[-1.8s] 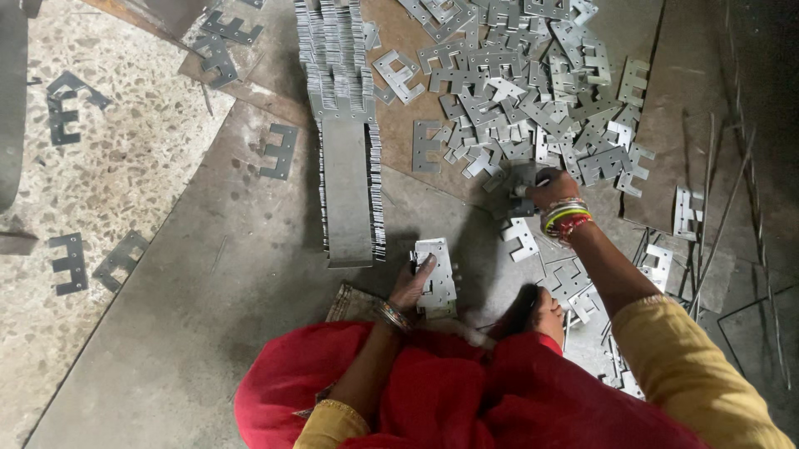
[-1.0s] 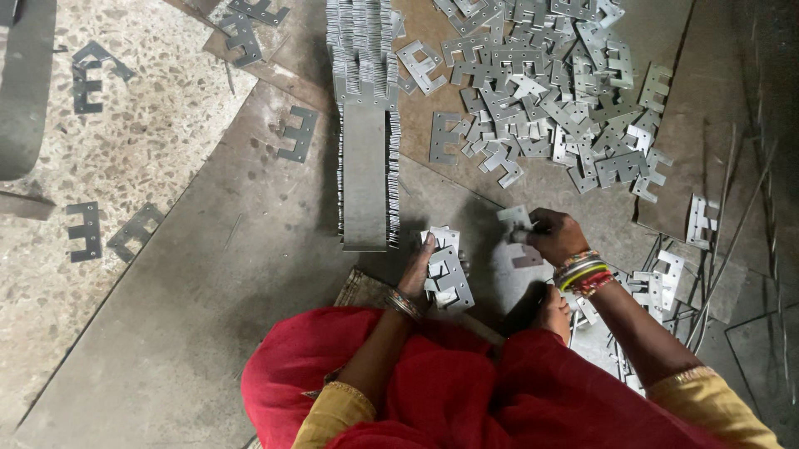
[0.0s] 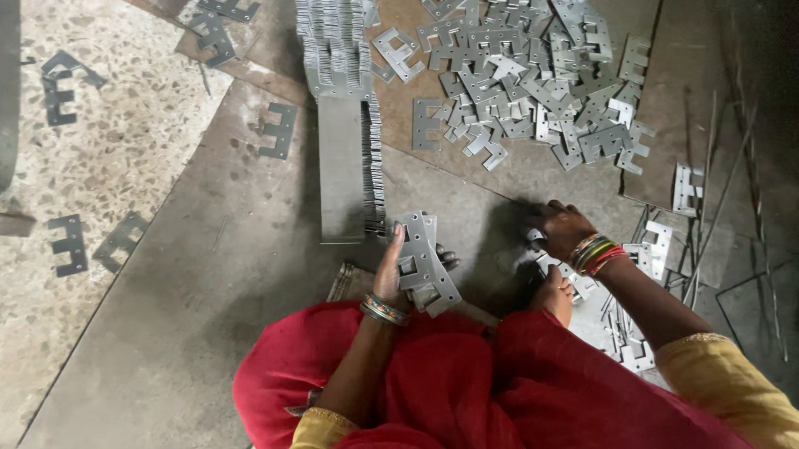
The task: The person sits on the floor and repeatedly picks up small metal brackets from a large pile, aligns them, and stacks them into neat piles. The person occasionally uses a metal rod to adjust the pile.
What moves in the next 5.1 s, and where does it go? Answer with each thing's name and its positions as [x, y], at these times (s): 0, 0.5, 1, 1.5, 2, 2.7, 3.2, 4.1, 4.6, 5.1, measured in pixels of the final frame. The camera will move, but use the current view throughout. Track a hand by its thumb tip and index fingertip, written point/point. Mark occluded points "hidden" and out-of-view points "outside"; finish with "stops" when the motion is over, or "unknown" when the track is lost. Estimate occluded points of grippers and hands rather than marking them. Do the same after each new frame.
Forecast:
small stack of E-shaped metal brackets: [422, 262] [439, 253] [446, 248] [492, 243] [473, 229] [470, 235] [471, 228] [479, 232] [458, 237] [455, 204]
left hand: [393, 225]/[437, 242] [446, 248]/[449, 242] [454, 246]/[454, 237] [490, 241]/[483, 231] [431, 211]/[443, 193] [435, 202]/[446, 189] [439, 200]/[457, 189] [434, 199]/[455, 188] [449, 218]/[440, 199] [363, 263]/[344, 245]
right hand: [533, 243]/[520, 222] [544, 248]/[527, 226] [478, 264]/[476, 222] [491, 261]/[497, 224] [484, 249]/[497, 204] [472, 261]/[492, 205] [482, 256]/[498, 199] [483, 248]/[500, 200] [480, 260]/[475, 226] [459, 208]/[455, 198]

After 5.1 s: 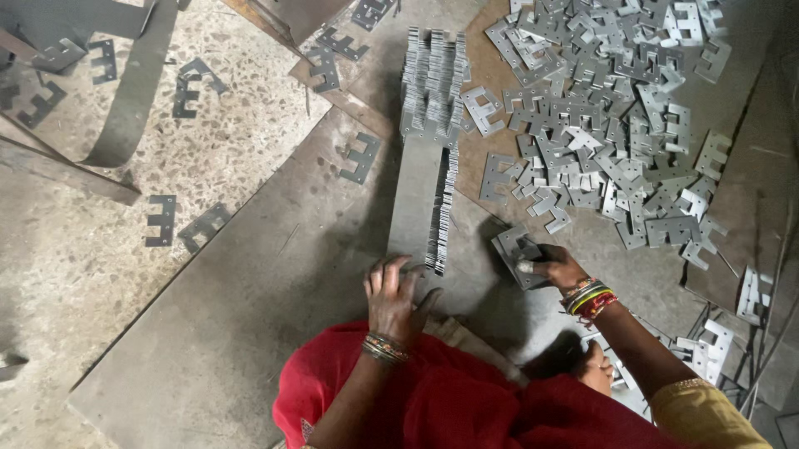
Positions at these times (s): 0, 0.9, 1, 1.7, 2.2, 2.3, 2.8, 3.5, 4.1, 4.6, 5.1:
small stack of E-shaped metal brackets: [519, 257] [439, 141] [439, 142] hidden hidden hidden hidden hidden hidden hidden hidden
bent metal rod with looped handle: [774, 306] [774, 306] [774, 306] [774, 306] [774, 306] [774, 306] [774, 306] [719, 282] [664, 278] [662, 283] [727, 201]
heap of loose E-shaped metal brackets: [599, 125] [599, 125] [599, 125] [599, 125] [599, 125] [599, 125] [599, 125] [599, 125] [591, 119] [573, 111] [602, 108]
left hand: [436, 289]/[423, 269] [428, 238]/[409, 220] [423, 199]/[393, 163] [423, 168]/[400, 93] [425, 159]/[388, 88] [432, 157]/[390, 86] [525, 309]/[530, 277] [543, 341]/[545, 324] [548, 345]/[548, 327] [534, 339]/[533, 321] [526, 332]/[525, 315]
right hand: [523, 261]/[520, 252] [439, 161]/[453, 95] [441, 166]/[478, 99] [446, 173]/[472, 109] [454, 172]/[483, 113] [465, 187]/[489, 130] [726, 326]/[770, 322] [720, 366]/[734, 350] [671, 368]/[683, 347] [678, 392]/[690, 367] [715, 283]/[723, 291]

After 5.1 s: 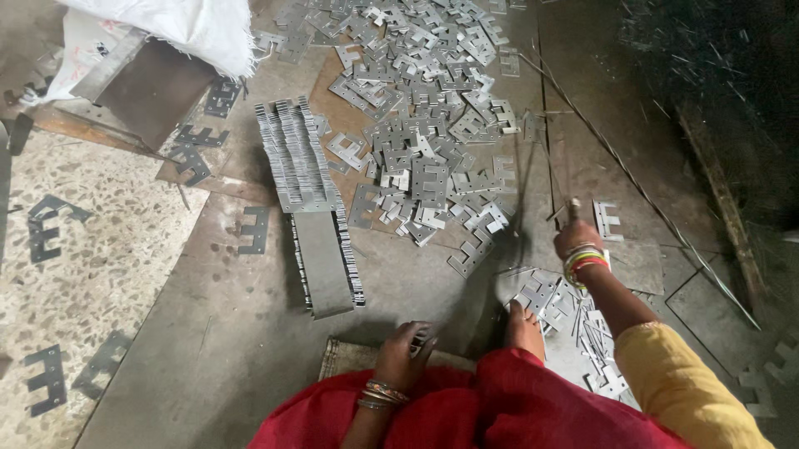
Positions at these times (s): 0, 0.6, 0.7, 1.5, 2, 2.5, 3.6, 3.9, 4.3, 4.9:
bent metal rod with looped handle: [549, 160] [512, 122] [487, 110] [410, 182] [438, 172] [411, 174] [452, 243] [465, 248] [532, 240] [394, 102]
heap of loose E-shaped metal brackets: [431, 118] [411, 116] [414, 113] [409, 115] [406, 120] [420, 118] [409, 138] [420, 135] [414, 136] [414, 128]
left hand: [435, 340]/[429, 324] [425, 336]/[418, 325] [423, 336]/[416, 323] [410, 334]/[404, 325] [409, 331]/[404, 325] [403, 334]/[398, 326] [410, 341]/[406, 331] [408, 341]/[402, 330] [407, 341]/[399, 328] [403, 333]/[366, 298]
right hand: [564, 227]/[573, 231] [514, 194]/[535, 169] [492, 173]/[510, 147] [429, 221]/[428, 196] [465, 228]/[467, 207] [429, 208]/[430, 190] [499, 274]/[496, 250] [532, 285]/[527, 261] [571, 270]/[578, 252] [414, 133]/[418, 114]

